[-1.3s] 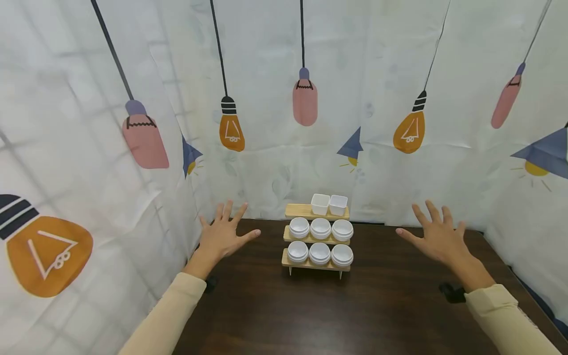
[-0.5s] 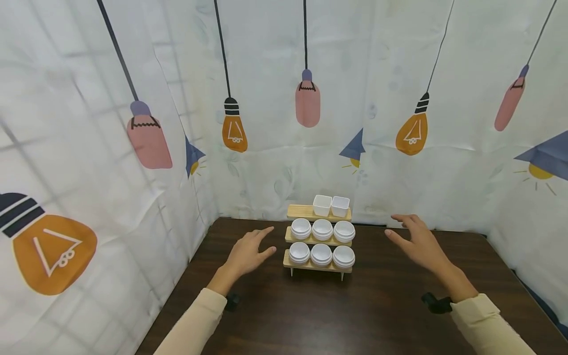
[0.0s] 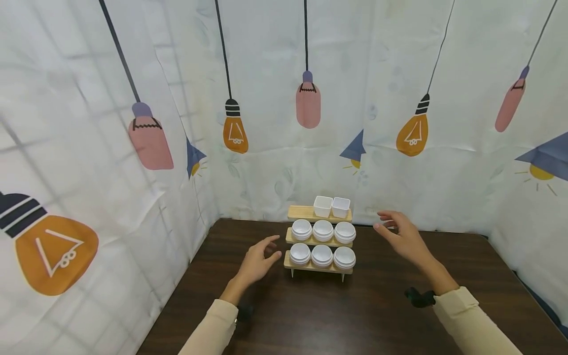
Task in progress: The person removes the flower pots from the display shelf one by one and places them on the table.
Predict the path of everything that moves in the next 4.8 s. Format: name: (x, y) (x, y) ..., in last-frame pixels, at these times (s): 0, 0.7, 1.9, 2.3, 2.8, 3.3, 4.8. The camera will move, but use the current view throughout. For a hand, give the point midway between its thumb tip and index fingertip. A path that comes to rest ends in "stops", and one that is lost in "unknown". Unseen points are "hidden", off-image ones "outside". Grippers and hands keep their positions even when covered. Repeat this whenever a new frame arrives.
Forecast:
small white square flower pot: (341, 207) (341, 207) (341, 206) (341, 206) (342, 206) (350, 209) (376, 227)
left hand: (271, 247) (276, 253) (281, 256) stops
right hand: (370, 220) (352, 210) (337, 203) (334, 205) (336, 205) (344, 207) (370, 224)

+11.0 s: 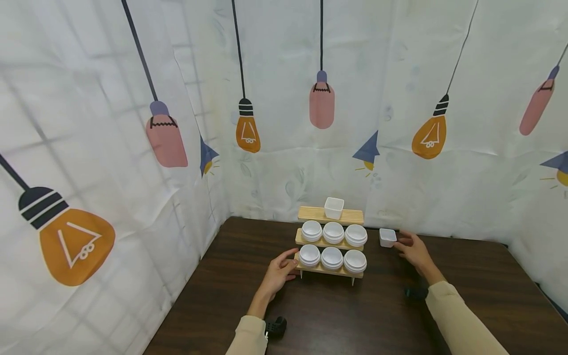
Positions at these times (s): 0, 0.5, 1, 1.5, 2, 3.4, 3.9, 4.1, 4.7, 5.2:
right hand: (393, 239) (392, 225) (370, 213) (353, 203) (340, 201) (331, 206) (331, 206) (331, 206) (334, 205) (336, 203)

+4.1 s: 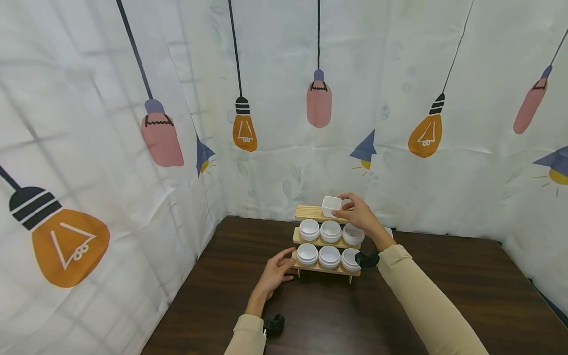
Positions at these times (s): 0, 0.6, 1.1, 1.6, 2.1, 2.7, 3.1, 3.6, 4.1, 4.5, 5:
small white square flower pot: (331, 206) (334, 205) (337, 202) (341, 203) (348, 205) (360, 208) (367, 211) (372, 214) (377, 218) (379, 223) (382, 229)
right hand: (328, 205) (331, 203) (333, 202) (339, 202) (345, 201) (359, 205) (365, 208) (371, 212) (375, 216) (377, 221) (380, 228)

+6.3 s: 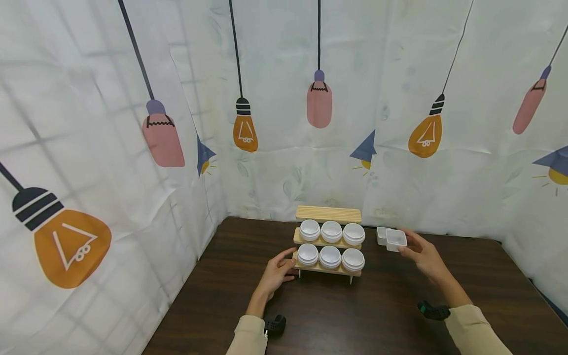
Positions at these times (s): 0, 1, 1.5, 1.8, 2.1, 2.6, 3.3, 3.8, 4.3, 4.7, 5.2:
small white square flower pot: (396, 240) (403, 244) (405, 244) (407, 244) (406, 244) (406, 242) stops
right hand: (394, 239) (402, 245) (405, 245) (406, 245) (406, 244) (405, 243) stops

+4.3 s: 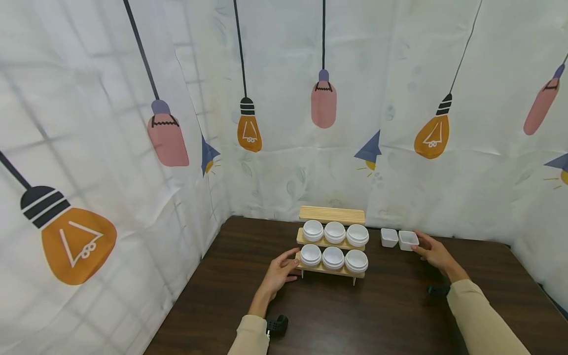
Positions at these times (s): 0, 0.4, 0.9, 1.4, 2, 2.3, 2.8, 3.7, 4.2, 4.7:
right hand: (407, 240) (408, 240) (408, 241) (415, 242) (421, 246) (411, 245) (391, 241) (364, 235) (355, 233) (351, 232)

